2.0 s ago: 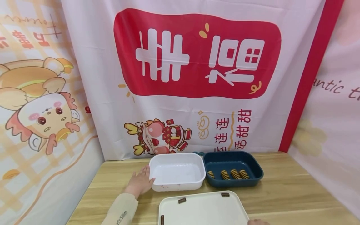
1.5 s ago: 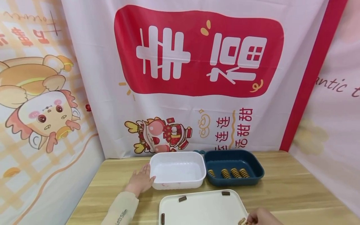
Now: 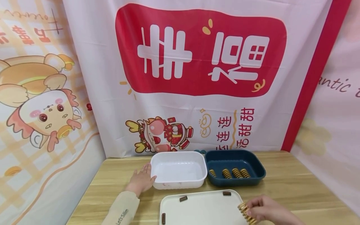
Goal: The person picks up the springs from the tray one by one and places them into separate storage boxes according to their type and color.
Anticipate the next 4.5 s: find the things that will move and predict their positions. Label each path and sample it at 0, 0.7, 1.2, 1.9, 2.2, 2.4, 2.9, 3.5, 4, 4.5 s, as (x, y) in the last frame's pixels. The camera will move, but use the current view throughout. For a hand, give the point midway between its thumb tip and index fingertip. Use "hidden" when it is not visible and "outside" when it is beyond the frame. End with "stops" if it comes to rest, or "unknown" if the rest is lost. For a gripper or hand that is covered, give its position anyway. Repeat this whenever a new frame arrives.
large yellow spring: (247, 213) (248, 205) (249, 195) (252, 178) (253, 174) (252, 171) (251, 159) (251, 161) (249, 169) (248, 171)
right hand: (245, 211) (243, 202) (245, 192) (249, 175) (250, 172) (250, 168) (249, 156) (249, 159) (248, 171) (246, 170)

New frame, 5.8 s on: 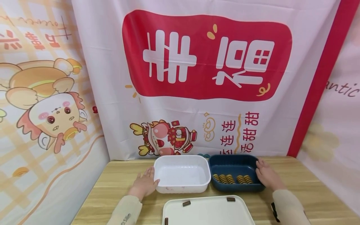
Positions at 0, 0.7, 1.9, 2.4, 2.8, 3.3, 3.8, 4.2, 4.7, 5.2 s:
small brown spring: (166, 221) (166, 221) hidden hidden hidden hidden hidden hidden hidden (180, 217)
left hand: (153, 173) (154, 171) outside outside outside outside outside outside outside (178, 218)

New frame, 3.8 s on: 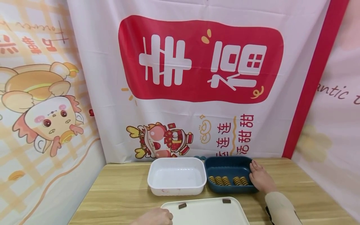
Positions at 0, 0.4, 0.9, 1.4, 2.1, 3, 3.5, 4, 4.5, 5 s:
small brown spring: hidden hidden hidden (175, 219) (176, 212) (169, 188) (167, 183) (162, 178) hidden hidden
left hand: outside outside outside (173, 219) (174, 210) (168, 186) (166, 182) (158, 180) (158, 177) (158, 176)

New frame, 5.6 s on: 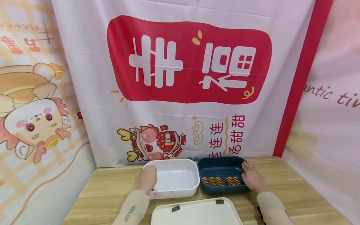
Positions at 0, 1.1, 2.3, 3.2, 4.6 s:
small brown spring: (175, 209) (175, 209) hidden hidden (183, 211)
left hand: (152, 174) (172, 206) (175, 204) (179, 207) (182, 209)

